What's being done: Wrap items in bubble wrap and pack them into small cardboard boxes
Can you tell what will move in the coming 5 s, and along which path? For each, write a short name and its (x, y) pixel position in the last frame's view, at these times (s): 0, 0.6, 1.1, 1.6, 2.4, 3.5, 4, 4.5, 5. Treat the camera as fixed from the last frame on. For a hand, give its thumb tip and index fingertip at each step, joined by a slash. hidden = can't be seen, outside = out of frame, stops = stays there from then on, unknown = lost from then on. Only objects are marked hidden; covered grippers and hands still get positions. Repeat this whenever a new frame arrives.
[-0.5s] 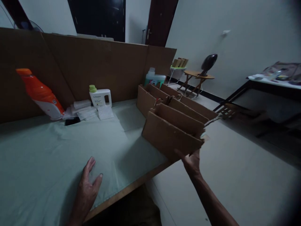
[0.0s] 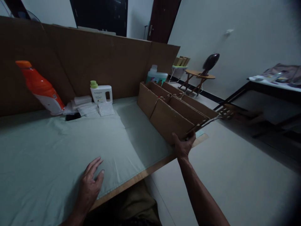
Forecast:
small cardboard box with red packets: (173, 123) (169, 116) stops
small cardboard box with white carton: outside outside outside outside outside outside outside (74, 155) (85, 153)
left hand: (102, 168)/(103, 160) (103, 169)/(106, 161) (17, 202)/(22, 187) (21, 206)/(30, 193) (20, 209)/(32, 197) unknown
right hand: (173, 132)/(191, 127) (167, 149)/(174, 142) (157, 156)/(154, 149) (154, 158)/(151, 150) (155, 160)/(152, 151) unknown

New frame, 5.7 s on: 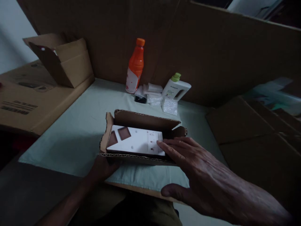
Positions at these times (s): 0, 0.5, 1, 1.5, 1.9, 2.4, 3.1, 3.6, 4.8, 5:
small cardboard box with white carton: (140, 141) (142, 142) (152, 125) (152, 130) (153, 127) (143, 124) (153, 121) (156, 110) (157, 103) (157, 103)
long bubble wrap strip: (155, 89) (155, 89) (155, 89) (155, 88) (164, 89) (184, 143) (185, 142) (185, 142) (180, 145) (169, 152)
left hand: (121, 158)/(120, 157) (119, 159)/(115, 151) (129, 139)/(125, 131) (129, 140)/(126, 139) (128, 139)/(126, 137) (127, 138)/(121, 131) (132, 133)/(126, 124) (133, 122)/(129, 121) (135, 126)/(135, 116) (137, 128)/(139, 122)
right hand: (163, 191)/(155, 145) (163, 172)/(164, 151) (172, 150)/(167, 140) (161, 90)/(157, 88) (178, 88)/(175, 88) (199, 172)/(193, 163) (165, 141)/(167, 127) (164, 136)/(167, 125) (184, 160)/(182, 162) (162, 172)/(160, 173)

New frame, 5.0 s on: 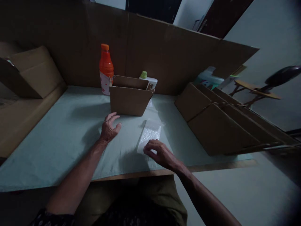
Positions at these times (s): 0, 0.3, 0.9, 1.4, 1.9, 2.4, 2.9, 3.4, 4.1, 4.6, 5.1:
long bubble wrap strip: (150, 136) (148, 143) (144, 154) (140, 153) (138, 151) (137, 145) (137, 146) (135, 145) (137, 151) (135, 148) (134, 158)
left hand: (120, 123)/(120, 117) (127, 130)/(128, 126) (124, 123)/(124, 120) (128, 134)/(130, 127) (126, 137)/(130, 130) (129, 162)/(128, 148) (133, 172)/(134, 158) (131, 159)/(132, 149) (134, 166)/(135, 152) (129, 152)/(124, 143) (138, 160)/(126, 144)
right hand: (145, 152)/(145, 154) (152, 136)/(153, 124) (139, 115)/(137, 112) (161, 186)/(152, 167) (151, 182)/(145, 179) (144, 160)/(144, 150) (144, 168)/(139, 166) (142, 166)/(137, 161) (143, 165)/(140, 158) (141, 158)/(137, 152) (143, 164)/(140, 148)

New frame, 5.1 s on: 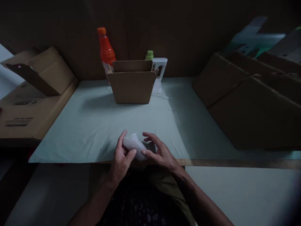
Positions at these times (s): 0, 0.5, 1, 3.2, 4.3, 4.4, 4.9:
small cardboard box with white carton: (133, 83) (133, 83) (135, 97) (132, 107) (201, 84) (201, 85) (204, 82)
long bubble wrap strip: (135, 146) (157, 139) (167, 147) (160, 99) hidden hidden hidden
left hand: (136, 147)/(127, 131) (131, 99)/(129, 82) (120, 98)/(125, 98) (123, 128)/(113, 113) (193, 109)/(192, 96) (194, 107)/(190, 95) (193, 119)/(192, 109)
right hand: (140, 150)/(141, 135) (159, 134)/(158, 134) (173, 143)/(171, 129) (159, 125)/(159, 113) (191, 117)/(196, 107) (190, 116)/(195, 106) (196, 114)/(192, 110)

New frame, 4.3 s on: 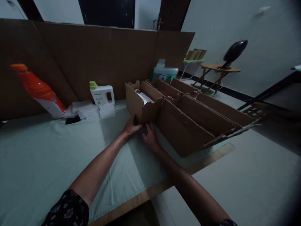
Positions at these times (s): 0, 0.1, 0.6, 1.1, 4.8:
small cardboard box with snack bags: outside outside outside outside (76, 165)
short bubble wrap sheet: (107, 112) (107, 112) (107, 112) (107, 112) (121, 136)
left hand: (141, 126)/(138, 115) (141, 124)/(137, 113) (142, 136)/(141, 126) (107, 224)/(116, 198) (46, 206)/(46, 204)
right hand: (142, 133)/(144, 123) (141, 132)/(144, 122) (144, 130)/(141, 127) (126, 137)/(127, 131) (124, 143)/(123, 136)

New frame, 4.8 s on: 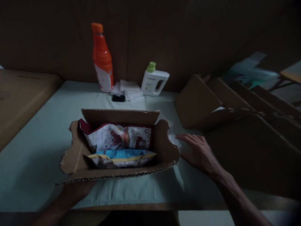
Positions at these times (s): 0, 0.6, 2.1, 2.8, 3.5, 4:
small cardboard box with snack bags: (120, 148) (120, 119) stops
short bubble wrap sheet: (174, 139) (169, 134) (139, 177) (136, 172) (136, 173) (133, 182)
left hand: (95, 171)/(93, 169) (105, 137)/(99, 126) (128, 196)/(131, 196) (127, 184)/(127, 170) (126, 181)/(130, 173) (123, 187)/(126, 172)
right hand: (176, 148)/(174, 139) (139, 139)/(140, 124) (156, 203)/(146, 181) (147, 199)/(144, 185) (148, 192)/(144, 182) (144, 194)/(139, 184)

